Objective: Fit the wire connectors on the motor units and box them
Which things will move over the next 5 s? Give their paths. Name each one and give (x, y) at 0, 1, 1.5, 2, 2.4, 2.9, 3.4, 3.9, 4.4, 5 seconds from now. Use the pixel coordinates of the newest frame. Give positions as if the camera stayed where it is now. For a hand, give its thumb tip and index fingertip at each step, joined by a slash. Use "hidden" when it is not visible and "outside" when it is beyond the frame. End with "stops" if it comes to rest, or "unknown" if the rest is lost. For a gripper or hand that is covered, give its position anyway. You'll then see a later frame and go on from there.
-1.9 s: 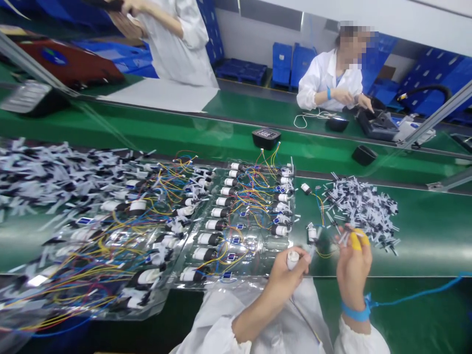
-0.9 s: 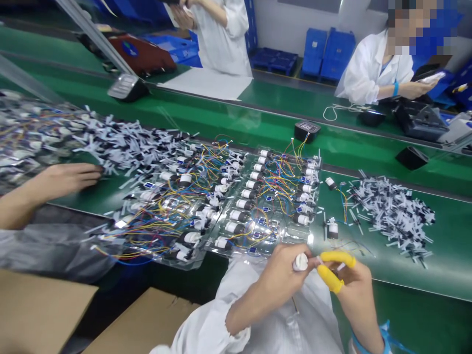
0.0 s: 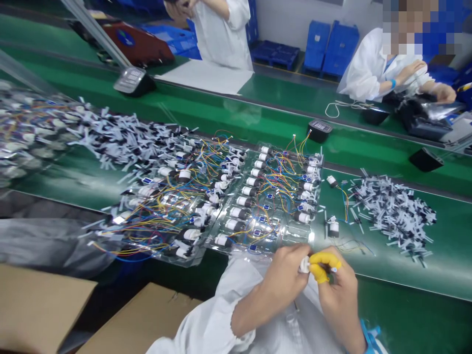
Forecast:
white and black motor unit with wires: (305, 265) (299, 269) (304, 268) (293, 266) (303, 264) (295, 264) (305, 261) (316, 268) (348, 268) (319, 275)
black connector with translucent tubes: (327, 268) (322, 270) (326, 276) (315, 269) (324, 268) (314, 254) (331, 254) (344, 262) (371, 262) (328, 253)
left hand: (300, 272)/(307, 271) (300, 271)/(301, 283) (293, 274)/(305, 273) (294, 270)/(299, 274) (292, 272)/(302, 268) (309, 275)/(310, 259) (302, 246)/(306, 239) (304, 254)/(299, 247) (279, 228)/(277, 221) (301, 244)/(308, 241)
right hand: (314, 263)/(312, 273) (309, 271)/(306, 273) (322, 275)/(309, 272) (301, 269)/(298, 269) (313, 266)/(305, 268) (317, 260)/(320, 249) (336, 256)/(338, 252) (344, 254)/(344, 251) (372, 253)/(373, 250) (322, 259)/(325, 252)

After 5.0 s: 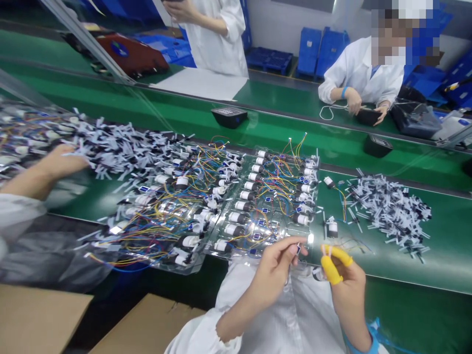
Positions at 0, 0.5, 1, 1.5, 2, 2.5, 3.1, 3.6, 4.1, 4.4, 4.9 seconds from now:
white and black motor unit with wires: (319, 274) (314, 275) (313, 272) hidden hidden hidden (312, 274) (320, 273) (327, 272) (301, 240) (299, 233)
black connector with translucent tubes: (327, 253) (322, 259) (323, 260) (327, 261) (327, 262) (327, 266) (325, 262) (324, 266) (349, 257) (322, 237) (317, 232)
left hand: (300, 245)/(307, 242) (304, 254)/(307, 247) (308, 257)/(310, 250) (306, 259)/(309, 258) (302, 258)/(313, 258) (300, 257)/(305, 259) (301, 254)/(307, 259) (296, 258)/(306, 265) (296, 273)/(297, 281) (273, 229)/(277, 235) (271, 217)/(272, 216)
right hand: (322, 259)/(324, 252) (312, 261)/(312, 261) (313, 259)/(310, 258) (313, 259)/(311, 266) (314, 257)/(311, 264) (315, 260)/(311, 262) (312, 259)/(308, 262) (315, 263)/(308, 267) (343, 256)/(340, 256) (324, 239)/(321, 236) (319, 231)/(316, 227)

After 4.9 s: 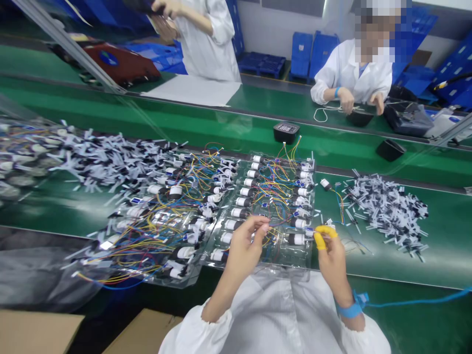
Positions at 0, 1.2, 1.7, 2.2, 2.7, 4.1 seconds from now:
white and black motor unit with wires: (330, 225) hidden (328, 234) (338, 239) (325, 245) (332, 253)
left hand: (268, 224)/(269, 223) (268, 224)/(269, 222) (279, 246)/(287, 244) (317, 265)/(320, 251) (314, 241)/(314, 233) (331, 266)/(331, 251)
right hand: (317, 235)/(315, 231) (322, 234)/(324, 225) (323, 233)/(325, 224) (330, 233)/(331, 228) (318, 246)/(315, 241) (329, 243)/(326, 235)

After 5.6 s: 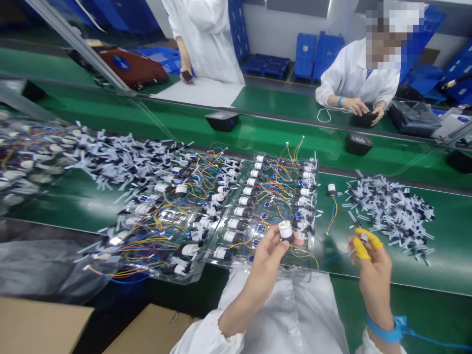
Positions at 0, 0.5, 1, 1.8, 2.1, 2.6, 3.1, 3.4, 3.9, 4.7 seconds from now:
white and black motor unit with wires: (286, 231) (287, 231) (279, 234) (302, 253) (304, 256) (300, 255) (300, 255) (297, 254) (299, 254) (303, 252)
white and black motor unit with wires: (332, 190) (332, 190) (332, 190) (332, 190) (332, 190) (332, 190) (331, 190) (332, 195) (330, 210) (330, 215)
left hand: (291, 238)/(291, 232) (295, 239)/(290, 231) (291, 236)/(291, 234) (315, 258)/(317, 258) (321, 261)/(317, 263) (319, 262)/(312, 259) (318, 261)/(313, 254) (314, 260)/(309, 253) (317, 259)/(312, 252) (320, 259)/(316, 251)
right hand: (355, 241)/(357, 233) (358, 239)/(356, 234) (352, 243)/(361, 233) (322, 259)/(317, 257) (321, 262)/(314, 254) (330, 246)/(331, 246) (330, 235)/(334, 238) (329, 238)/(328, 243) (337, 237)/(333, 235) (332, 244)/(330, 236)

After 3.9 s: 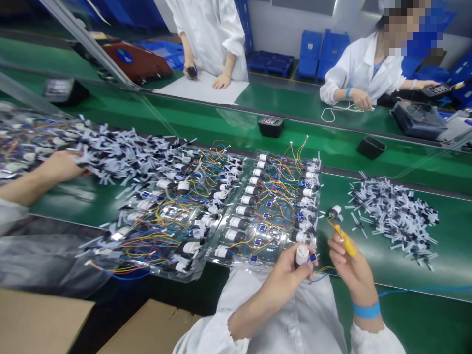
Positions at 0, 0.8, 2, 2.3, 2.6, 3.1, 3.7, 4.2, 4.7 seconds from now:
white and black motor unit with wires: (302, 256) (305, 254) (302, 257) (301, 257) (301, 257) (300, 260) (298, 260) (297, 273) (299, 278)
white and black motor unit with wires: (335, 212) (334, 217) (332, 229) stops
black connector with translucent tubes: hidden hidden hidden hidden hidden hidden (395, 256) (329, 268) (324, 278)
left hand: (320, 262)/(315, 254) (323, 262)/(319, 253) (325, 266)/(316, 257) (324, 266)/(316, 257) (322, 265)/(315, 257) (321, 268)/(316, 260) (323, 266)/(310, 260) (320, 275)/(313, 274) (310, 285)/(309, 284)
right hand: (340, 239)/(336, 237) (335, 246)/(333, 238) (380, 236)/(377, 229) (381, 241)/(383, 234) (384, 242)/(387, 233) (359, 223)/(360, 222) (404, 249)/(389, 251) (316, 275)/(315, 269) (305, 284)/(308, 275)

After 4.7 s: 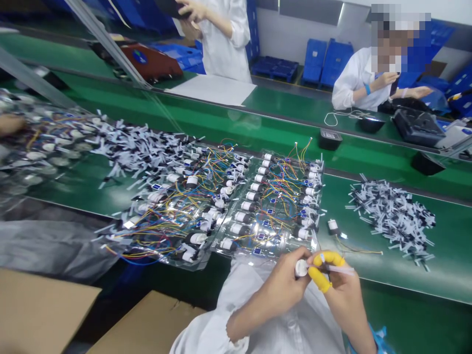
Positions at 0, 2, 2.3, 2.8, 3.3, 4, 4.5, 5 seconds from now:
black connector with translucent tubes: (325, 267) (318, 271) (321, 271) (315, 267) (310, 255) (316, 257) (315, 257) (319, 257)
left hand: (311, 275)/(311, 274) (294, 286)/(304, 280) (306, 283)/(310, 283) (295, 282)/(307, 275) (310, 274)/(308, 271) (313, 279)/(310, 270) (314, 282)/(314, 270) (318, 282)/(316, 270)
right hand: (307, 272)/(310, 265) (313, 282)/(306, 280) (308, 275)/(306, 276) (306, 272)/(301, 271) (311, 266)/(315, 249) (322, 261)/(323, 251) (321, 260)/(321, 255) (319, 262)/(319, 257)

